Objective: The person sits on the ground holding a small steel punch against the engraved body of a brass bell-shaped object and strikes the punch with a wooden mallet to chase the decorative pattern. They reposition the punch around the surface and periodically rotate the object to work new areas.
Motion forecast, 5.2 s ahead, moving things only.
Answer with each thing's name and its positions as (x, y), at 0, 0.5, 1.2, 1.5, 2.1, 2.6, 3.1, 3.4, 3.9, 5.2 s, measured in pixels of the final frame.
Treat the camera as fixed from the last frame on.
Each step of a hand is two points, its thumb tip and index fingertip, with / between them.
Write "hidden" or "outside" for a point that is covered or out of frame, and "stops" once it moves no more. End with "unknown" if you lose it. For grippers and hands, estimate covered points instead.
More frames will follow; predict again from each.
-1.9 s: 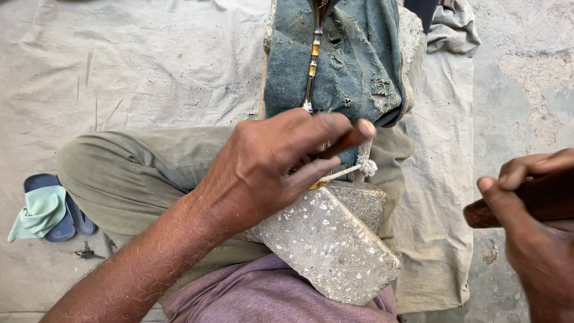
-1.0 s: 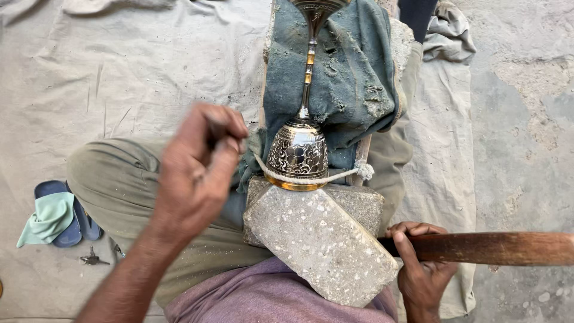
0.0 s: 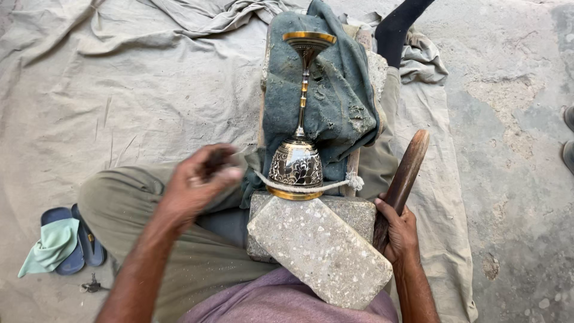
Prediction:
wooden mallet stick: (404, 184) (415, 180) (446, 171) (492, 128) (438, 118) (434, 132) (421, 108) (474, 113) (428, 134) (451, 138)
small brown punch: (218, 161) (189, 141) (356, 119) (346, 131) (344, 143) (353, 150) (352, 156) (354, 161) (360, 162) (379, 161)
left hand: (237, 178)/(233, 155) (190, 163)/(190, 143) (364, 153)/(359, 104) (359, 156)/(348, 125) (353, 165)/(345, 121) (360, 171)/(356, 127) (358, 179)/(355, 135) (360, 181)/(356, 137) (364, 183)/(362, 143) (384, 184)/(387, 146)
right hand: (378, 202)/(380, 198) (388, 197)/(390, 190) (424, 204)/(432, 189) (450, 193)/(462, 169) (502, 157)/(492, 109) (490, 159)/(483, 131) (477, 160)/(479, 132) (478, 159)/(479, 129) (480, 166)/(478, 134) (492, 187)/(491, 162)

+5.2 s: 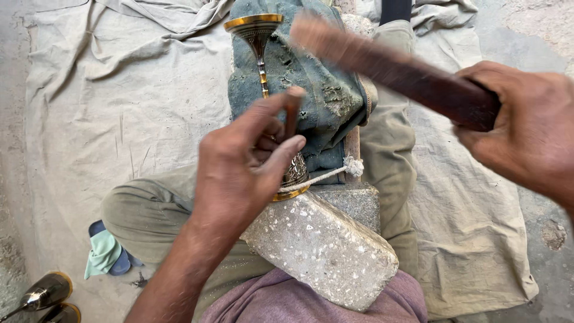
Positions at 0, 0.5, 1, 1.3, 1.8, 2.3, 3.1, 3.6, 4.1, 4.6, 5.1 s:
wooden mallet stick: (408, 76) (456, 57) (455, 46) (408, 73) (381, 81) (405, 56) (495, 70) (431, 64) (437, 85) (464, 80) (505, 106)
small brown punch: (291, 117) (287, 111) (293, 114) (296, 114) (297, 116) (299, 117) (295, 124) (301, 126) (304, 125) (287, 119) (309, 141)
left hand: (303, 142)/(296, 98) (300, 140)/(282, 117) (302, 142)/(290, 111) (302, 142)/(294, 108) (303, 143)/(298, 106) (304, 146)/(299, 107) (304, 151)/(295, 117) (308, 154)/(300, 123) (311, 155)/(302, 128) (302, 149)/(294, 117) (306, 172)/(311, 120)
right hand: (463, 127)/(457, 97) (448, 128)/(457, 106) (456, 112)/(455, 91) (466, 110)/(462, 79) (444, 116)/(440, 103) (446, 115)/(439, 89) (440, 123)/(455, 97) (452, 120)/(455, 92) (455, 122)/(460, 99) (450, 150)/(468, 121) (428, 174)/(447, 132)

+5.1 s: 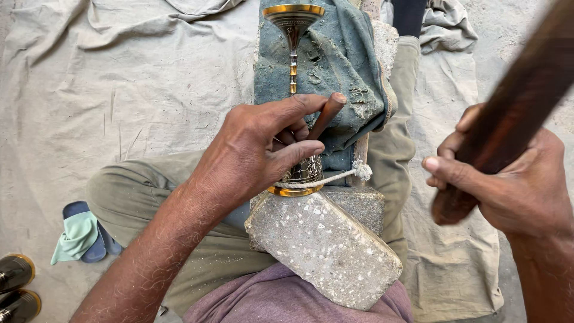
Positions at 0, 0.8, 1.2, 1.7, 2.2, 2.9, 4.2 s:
wooden mallet stick: (516, 103) (521, 118) (424, 192) (519, 201) (447, 218) (480, 203) (472, 190)
small brown punch: (325, 118) (326, 133) (248, 138) (352, 176) (349, 190) (355, 164) (353, 156)
left hand: (317, 151)/(330, 96) (322, 155)/(331, 112) (269, 164)/(256, 136) (340, 200)/(373, 166) (333, 206)/(367, 179) (340, 182)/(375, 151) (344, 171)/(359, 145)
right hand: (434, 164)/(456, 125) (444, 194)/(462, 182) (394, 228)/(401, 217) (430, 245)/(455, 220) (426, 256)/(448, 243) (436, 238)/(450, 227) (438, 234)/(456, 221)

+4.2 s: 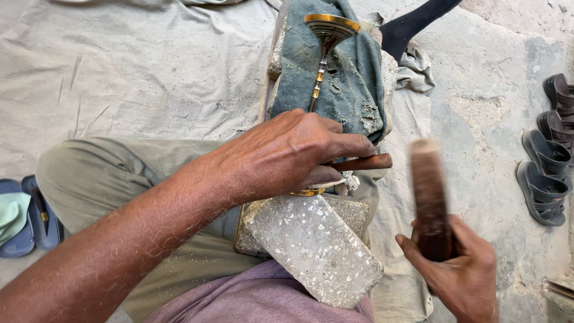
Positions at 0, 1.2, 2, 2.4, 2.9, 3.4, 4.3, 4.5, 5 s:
wooden mallet stick: (431, 206) (482, 193) (420, 130) (494, 155) (436, 110) (412, 135) (459, 132) (455, 148) (494, 172)
small brown punch: (357, 164) (352, 142) (359, 149) (356, 143) (355, 141) (357, 138) (360, 134) (359, 134) (366, 124)
left hand: (346, 176)/(364, 155) (341, 171)/(361, 132) (342, 171)/(362, 138) (340, 169)/(371, 126) (340, 169)/(368, 125) (344, 163)/(371, 121) (348, 162)/(374, 119) (344, 160)/(364, 120) (357, 155)/(379, 104)
right hand: (401, 242)/(416, 232) (423, 238)/(443, 207) (422, 182)/(430, 172) (431, 167)/(449, 149) (415, 170)/(427, 154) (415, 182)/(429, 166) (436, 188)/(450, 174) (436, 185)/(448, 174) (422, 195)/(441, 177)

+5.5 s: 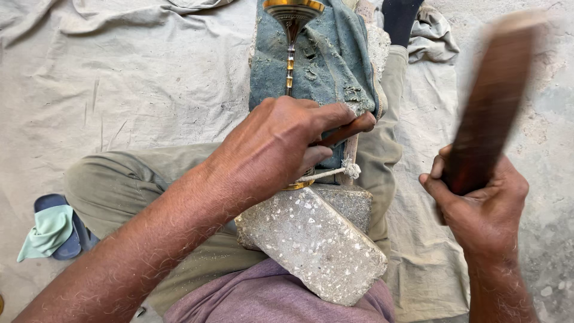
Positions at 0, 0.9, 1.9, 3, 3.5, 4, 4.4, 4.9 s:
wooden mallet stick: (484, 112) (482, 114) (497, 142) (426, 120) (405, 140) (480, 107) (494, 138) (473, 163)
small brown punch: (343, 132) (336, 126) (335, 116) (333, 120) (331, 128) (306, 123) (305, 121) (320, 140)
left hand: (329, 160)/(352, 118) (321, 153)/(340, 114) (322, 138)/(339, 101) (320, 143)/(335, 105) (323, 147)/(341, 106) (307, 151)/(297, 123) (305, 153)/(297, 123) (310, 160)/(319, 127)
right hand: (425, 180)/(440, 164) (413, 169)/(431, 143) (434, 159)/(453, 142) (428, 170)/(438, 154) (435, 184)/(440, 170) (425, 178)/(440, 157) (440, 162)/(467, 133) (415, 167)/(430, 158)

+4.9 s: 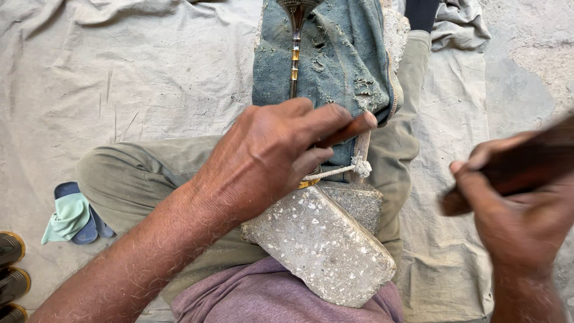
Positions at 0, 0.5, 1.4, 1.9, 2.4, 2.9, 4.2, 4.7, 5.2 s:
wooden mallet stick: (525, 163) (503, 159) (531, 168) (533, 157) (518, 176) (546, 27) (529, 157) (548, 186) (437, 152)
small brown punch: (343, 133) (353, 140) (324, 115) (341, 130) (288, 92) (289, 114) (330, 133) (337, 145) (336, 144)
left hand: (332, 155)/(343, 118) (349, 157)/(358, 133) (321, 151)/(331, 101) (326, 159)/(345, 118) (308, 127)/(297, 85) (306, 134)/(287, 97) (325, 157)/(347, 108) (325, 162)/(354, 130) (324, 157)/(351, 124)
right hand: (451, 166)/(471, 155) (422, 185)/(435, 180) (467, 142)/(498, 127) (454, 175)/(476, 165) (454, 172)/(483, 159) (468, 74)/(480, 38) (463, 163)/(493, 147) (469, 178)/(482, 166) (442, 175)/(449, 169)

